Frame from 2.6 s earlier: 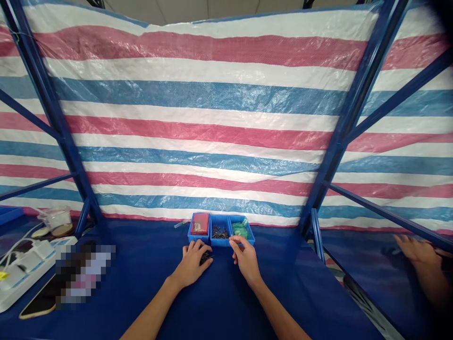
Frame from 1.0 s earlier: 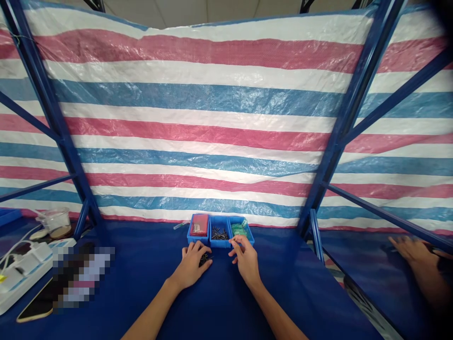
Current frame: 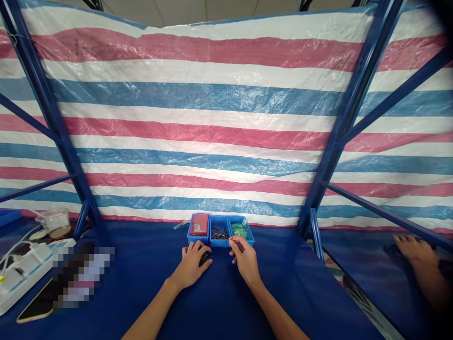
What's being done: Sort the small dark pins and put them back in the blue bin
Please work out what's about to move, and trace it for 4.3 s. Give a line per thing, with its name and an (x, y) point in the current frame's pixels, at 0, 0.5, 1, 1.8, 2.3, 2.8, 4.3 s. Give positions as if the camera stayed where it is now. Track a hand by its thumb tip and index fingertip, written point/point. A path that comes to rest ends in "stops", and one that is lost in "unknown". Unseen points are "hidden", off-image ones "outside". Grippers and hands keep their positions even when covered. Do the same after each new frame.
small dark pin: (230, 239) (228, 242) (230, 238) (229, 243) (229, 250) (228, 243) (226, 244)

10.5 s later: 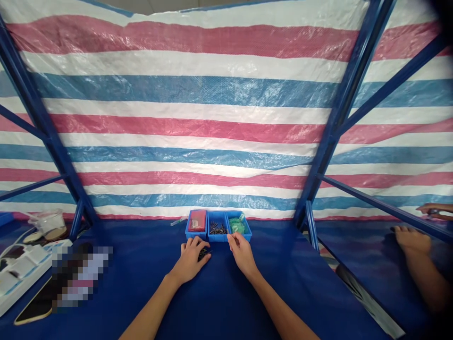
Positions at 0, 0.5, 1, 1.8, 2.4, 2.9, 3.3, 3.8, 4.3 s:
right hand: (229, 234)/(231, 246) (225, 236)/(224, 241) (217, 254)/(214, 250) (223, 246)/(219, 245) (224, 241)/(224, 244) (225, 239)/(224, 243) (227, 236)/(226, 239) (226, 239)/(224, 241) (225, 240)/(224, 243)

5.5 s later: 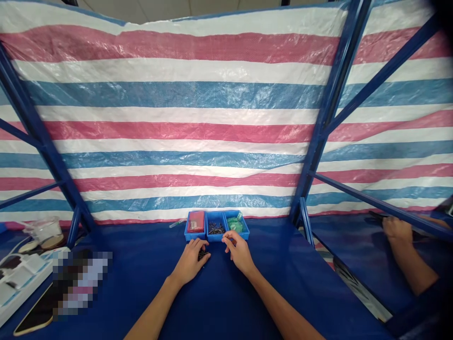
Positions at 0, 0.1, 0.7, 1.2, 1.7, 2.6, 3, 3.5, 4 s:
small dark pin: (224, 237) (226, 238) (222, 243) (223, 242) (219, 245) (222, 243) (222, 238) (222, 241) (223, 236)

